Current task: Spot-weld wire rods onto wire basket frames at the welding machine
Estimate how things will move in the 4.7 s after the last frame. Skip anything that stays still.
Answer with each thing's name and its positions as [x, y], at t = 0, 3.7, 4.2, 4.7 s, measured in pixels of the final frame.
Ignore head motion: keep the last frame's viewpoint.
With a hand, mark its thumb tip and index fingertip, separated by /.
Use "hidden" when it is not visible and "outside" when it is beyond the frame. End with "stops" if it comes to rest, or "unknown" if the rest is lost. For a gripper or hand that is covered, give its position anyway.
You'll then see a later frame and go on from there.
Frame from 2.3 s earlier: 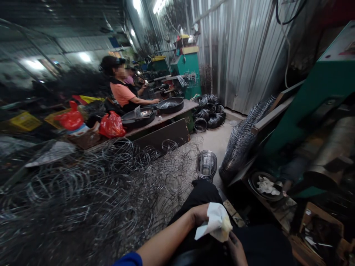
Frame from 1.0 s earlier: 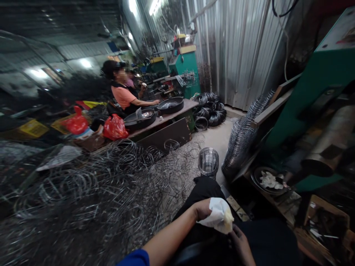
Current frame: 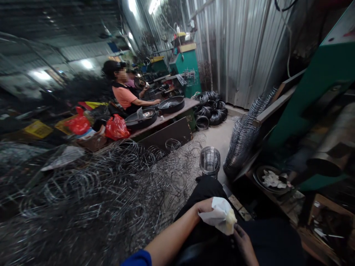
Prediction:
white paper napkin with bread: [220, 215] hidden hidden [188, 197]
right hand: [230, 225]/[228, 230] [230, 224]/[230, 232] [222, 224]/[221, 225] [191, 201]/[197, 193]

